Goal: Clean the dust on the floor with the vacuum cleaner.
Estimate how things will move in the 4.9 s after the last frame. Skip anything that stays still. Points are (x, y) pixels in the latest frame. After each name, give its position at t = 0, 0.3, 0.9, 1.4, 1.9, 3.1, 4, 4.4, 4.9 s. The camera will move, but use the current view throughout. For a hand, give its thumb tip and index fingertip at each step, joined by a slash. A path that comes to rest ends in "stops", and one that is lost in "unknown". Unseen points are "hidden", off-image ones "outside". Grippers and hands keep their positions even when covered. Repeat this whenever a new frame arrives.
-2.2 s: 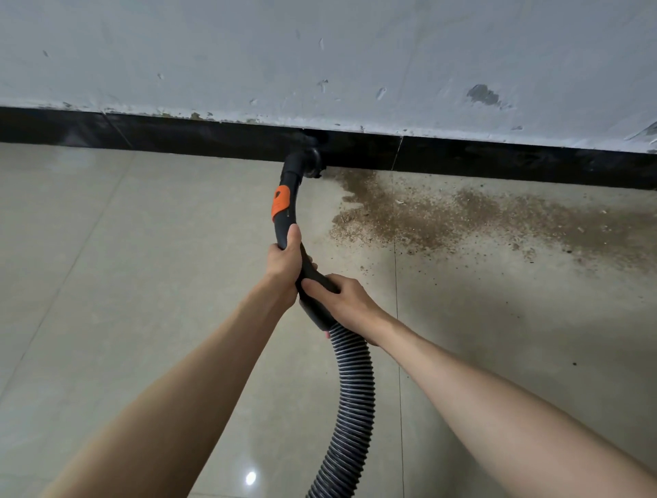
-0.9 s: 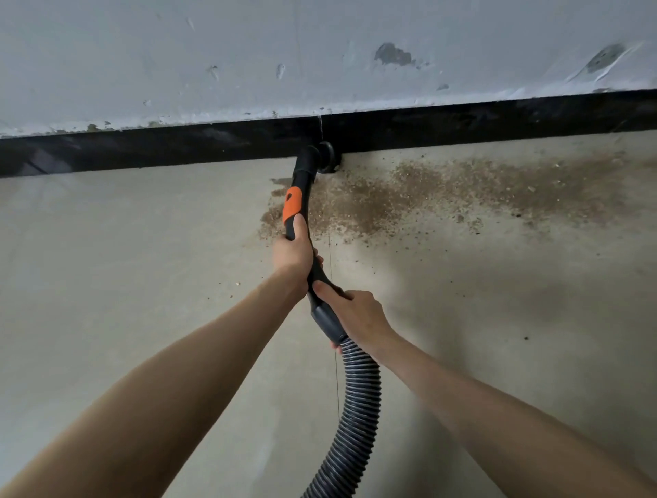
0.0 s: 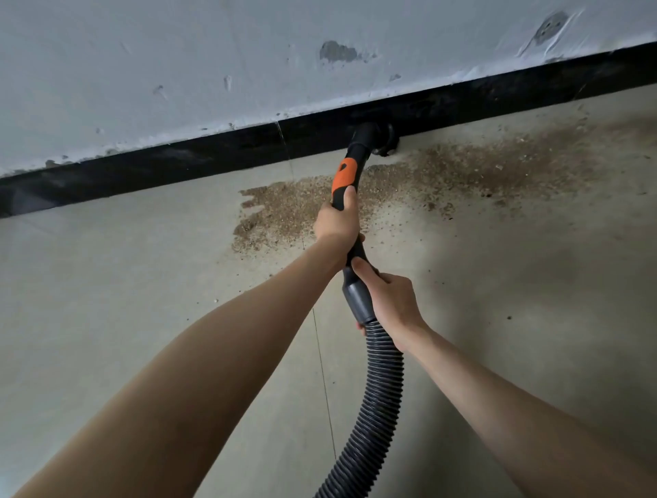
black and orange vacuum wand with hose: (353, 244) (291, 265) (193, 300) (205, 294) (215, 283) (237, 276) (276, 268) (278, 267) (295, 269)
left hand: (348, 186)/(345, 210) (273, 206)/(287, 233) (175, 255)/(196, 282) (191, 242)/(206, 271) (201, 230)/(212, 256) (227, 221)/(232, 249) (264, 212)/(264, 239) (269, 214)/(269, 239) (286, 212)/(290, 241)
right hand: (349, 262)/(354, 294) (287, 284)/(306, 316) (187, 329)/(227, 352) (195, 319)/(232, 345) (204, 307)/(236, 337) (226, 299)/(250, 328) (272, 290)/(291, 321) (273, 291)/(291, 321) (291, 292)/(305, 321)

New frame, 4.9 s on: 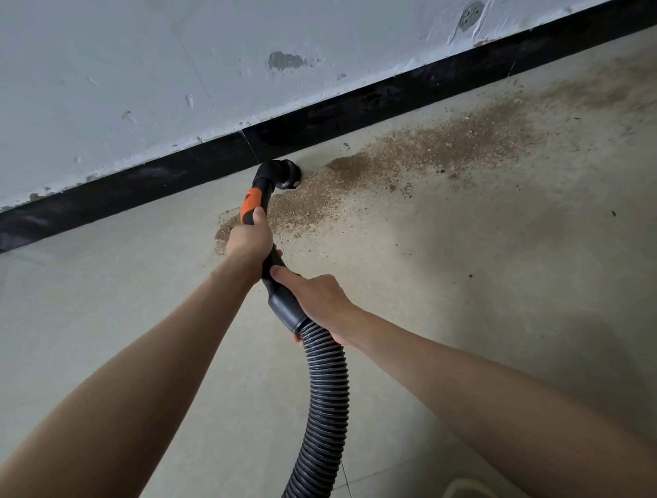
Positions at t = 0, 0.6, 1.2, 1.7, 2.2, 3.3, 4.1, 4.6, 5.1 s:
black and orange vacuum wand with hose: (271, 257) (306, 246) (335, 222) (333, 221) (192, 286) (194, 315) (257, 290) (293, 280) (321, 260)
left hand: (257, 208)/(264, 233) (294, 195)/(295, 225) (320, 172)/(317, 203) (321, 169)/(321, 200) (170, 232)/(183, 257) (179, 261)/(192, 289) (239, 237)/(248, 260) (279, 224)/(287, 252) (311, 204)/(315, 232)
right hand: (268, 274)/(287, 302) (303, 260)/(321, 290) (334, 232)/(349, 261) (332, 233)/(348, 263) (184, 307)/(217, 336) (182, 337)/(212, 364) (253, 309)/(276, 339) (288, 298)/(308, 329) (318, 275)/(336, 307)

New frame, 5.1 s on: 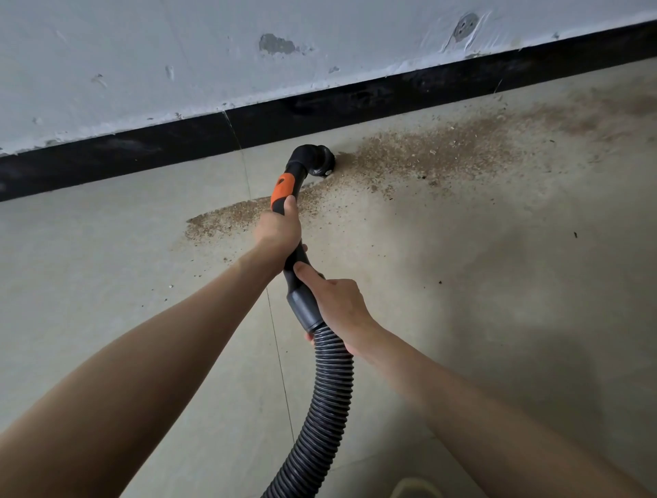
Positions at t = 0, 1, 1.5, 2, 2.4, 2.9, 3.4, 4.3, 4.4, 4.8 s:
black and orange vacuum wand with hose: (295, 254) (315, 234) (288, 240) (171, 262) (93, 339) (129, 335) (163, 327) (231, 307) (233, 305) (260, 297)
left hand: (290, 196)/(292, 224) (313, 177)/(310, 204) (282, 184)/(285, 213) (167, 219)/(173, 238) (88, 286)/(100, 311) (123, 277)/(139, 304) (154, 266)/(164, 295) (224, 244)/(235, 276) (229, 242)/(238, 275) (255, 237)/(263, 268)
right hand: (290, 268)/(305, 302) (312, 245)/(319, 277) (283, 253)/(300, 285) (168, 292)/(203, 328) (73, 373)/(124, 402) (113, 367)/(155, 402) (151, 357)/(182, 394) (223, 333)/(246, 370) (227, 330)/(248, 367) (258, 321)/(277, 355)

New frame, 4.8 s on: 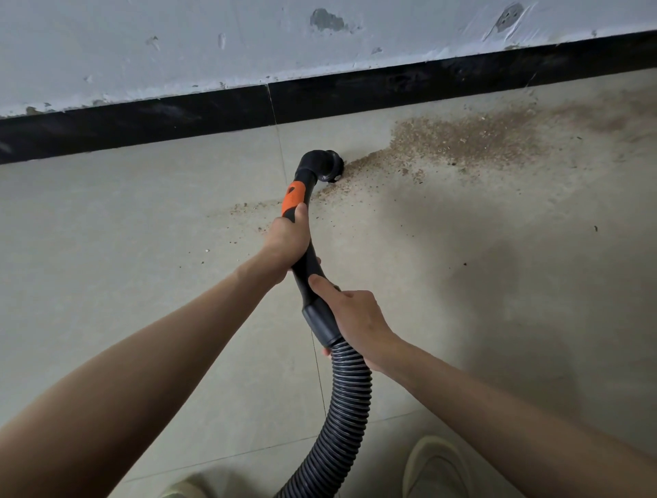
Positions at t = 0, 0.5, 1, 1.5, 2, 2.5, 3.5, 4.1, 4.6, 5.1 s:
black and orange vacuum wand with hose: (305, 261) (344, 244) (367, 229) (323, 239) (199, 277) (148, 352) (210, 337) (200, 290) (221, 297) (231, 308)
left hand: (300, 205)/(305, 236) (344, 187)/(340, 217) (365, 176)/(364, 203) (316, 187)/(318, 215) (179, 232)/(187, 254) (116, 307)/(132, 311) (194, 291)/(204, 311) (185, 245)/(196, 266) (213, 247)/(219, 274) (223, 255)/(233, 281)
right hand: (306, 281)/(320, 314) (345, 260)/(354, 294) (368, 245)/(374, 276) (326, 258)/(338, 288) (205, 298)/(242, 329) (152, 379)/(203, 399) (201, 366)/(256, 378) (180, 312)/(229, 332) (203, 321)/(247, 349) (228, 342)/(262, 366)

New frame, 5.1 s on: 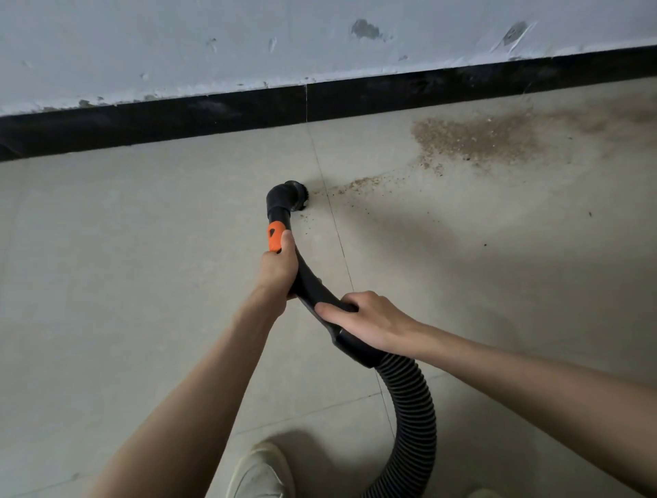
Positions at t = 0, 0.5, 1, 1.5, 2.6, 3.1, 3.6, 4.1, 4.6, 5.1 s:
black and orange vacuum wand with hose: (304, 279) (353, 266) (394, 249) (424, 229) (301, 273) (314, 306) (345, 291) (306, 322) (362, 321) (376, 306)
left hand: (287, 235)/(295, 258) (340, 215)/(344, 241) (383, 201)/(382, 223) (420, 183)/(413, 205) (278, 227)/(277, 245) (292, 260)/(297, 276) (329, 244)/(333, 261) (281, 279)/(287, 293) (342, 272)/(348, 290) (361, 256)/(364, 276)
right hand: (314, 304)/(341, 325) (365, 291)/(389, 317) (408, 272)/(421, 300) (436, 255)/(456, 281) (329, 301)/(353, 321) (350, 342)/(394, 362) (372, 328)/(391, 354) (347, 363)/(378, 377) (396, 365)/(413, 386) (403, 345)/(430, 372)

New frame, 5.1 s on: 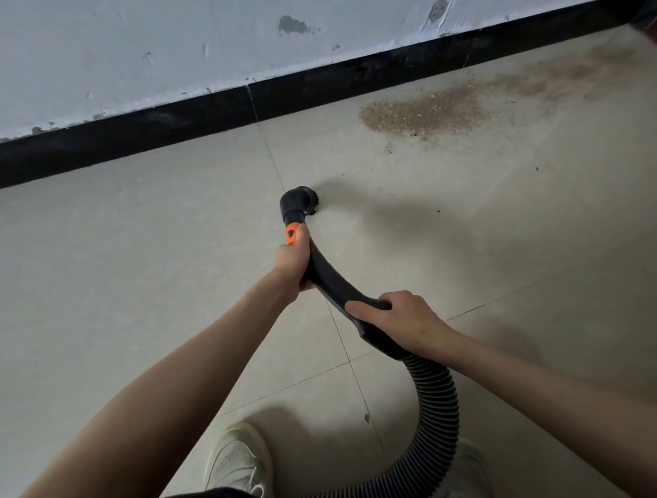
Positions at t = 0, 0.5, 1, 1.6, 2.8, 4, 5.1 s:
black and orange vacuum wand with hose: (322, 273) (353, 246) (359, 218) (327, 196) (397, 219) (461, 241) (478, 272)
left hand: (307, 231)/(313, 250) (340, 197)/(343, 223) (351, 183)/(354, 205) (326, 159)/(334, 186) (370, 194)/(368, 211) (430, 206)/(434, 224) (445, 237)/(448, 253)
right hand: (344, 301)/(375, 325) (366, 270)/(391, 298) (360, 234)/(381, 262) (342, 205)/(340, 256) (435, 234)/(441, 242) (483, 258)/(506, 270) (509, 297)/(528, 304)

